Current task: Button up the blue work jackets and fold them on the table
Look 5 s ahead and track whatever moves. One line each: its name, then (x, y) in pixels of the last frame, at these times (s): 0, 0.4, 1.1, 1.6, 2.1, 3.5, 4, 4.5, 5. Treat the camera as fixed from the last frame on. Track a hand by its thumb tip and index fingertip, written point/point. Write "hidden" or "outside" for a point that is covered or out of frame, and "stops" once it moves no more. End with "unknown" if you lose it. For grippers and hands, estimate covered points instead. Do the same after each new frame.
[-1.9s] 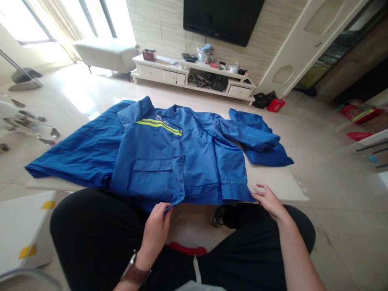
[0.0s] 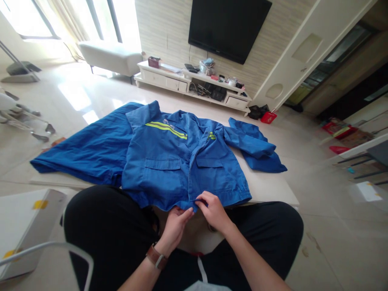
left hand: (195, 208)/(191, 205) (195, 211)/(194, 204) (195, 212)/(193, 207) (193, 212)/(194, 206) (197, 208)/(196, 209) (194, 206)/(195, 209) (213, 259)/(215, 267) (189, 183)/(188, 184) (189, 185)/(187, 186)
right hand: (197, 201)/(196, 204) (197, 203)/(197, 207) (196, 206)/(195, 210) (195, 216)/(191, 212) (201, 205)/(198, 207) (199, 210)/(195, 210) (202, 197)/(196, 195) (201, 187)/(196, 188) (200, 187)/(200, 191)

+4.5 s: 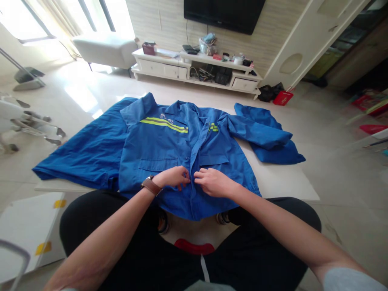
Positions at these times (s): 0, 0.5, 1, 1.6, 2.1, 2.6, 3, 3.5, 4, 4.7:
right hand: (202, 186)/(197, 188) (201, 186)/(201, 191) (201, 182)/(201, 180) (200, 178)/(197, 179) (200, 180)/(198, 179) (201, 177)/(196, 180) (198, 179)/(197, 181) (197, 180)/(199, 183) (198, 181)/(197, 182) (198, 180)/(196, 181)

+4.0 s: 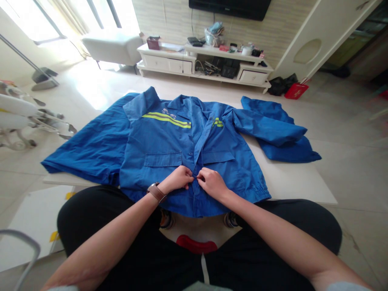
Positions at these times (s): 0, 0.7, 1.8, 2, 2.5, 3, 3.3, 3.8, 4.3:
left hand: (193, 180)/(191, 182) (193, 179)/(192, 181) (195, 175)/(194, 177) (196, 176)/(195, 177) (197, 172)/(198, 175) (201, 171)/(197, 171) (202, 171)/(196, 167) (202, 171)/(194, 165) (199, 175)/(196, 167)
right hand: (199, 179)/(198, 180) (199, 178)/(197, 179) (204, 179)/(201, 176) (202, 178)/(200, 175) (200, 174)/(201, 173) (201, 171)/(200, 175) (202, 170)/(202, 173) stops

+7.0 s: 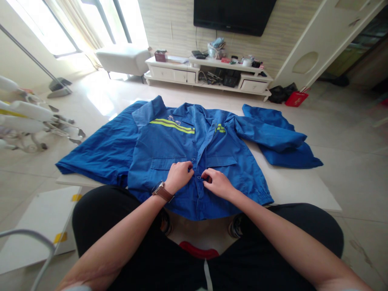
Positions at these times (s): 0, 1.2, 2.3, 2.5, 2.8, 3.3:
left hand: (191, 169)/(193, 169) (195, 160)/(195, 159) (203, 166)/(203, 167) (202, 167)/(202, 168) stops
right hand: (206, 182)/(202, 180) (208, 159)/(205, 156) (210, 170)/(209, 170) (209, 168)/(208, 168) (207, 167)/(204, 170) (205, 171)/(204, 171)

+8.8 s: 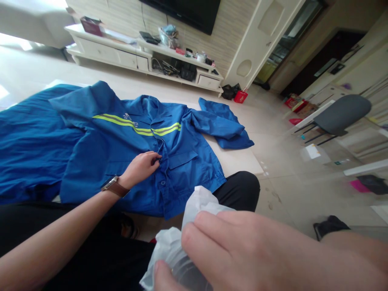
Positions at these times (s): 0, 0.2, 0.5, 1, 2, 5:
plastic cup in a white plastic bag: (187, 247) (185, 242) (181, 247) (180, 244) (196, 219) hidden
left hand: (159, 161)/(163, 158) (159, 161)/(163, 157) (159, 161)/(163, 158) (160, 158)/(157, 161) (158, 145)/(158, 144) (150, 150)/(150, 150)
right hand: (204, 272)/(178, 281) (208, 278)/(181, 289) outside (186, 280)/(178, 283) (204, 253)/(182, 267) (254, 182)/(245, 180)

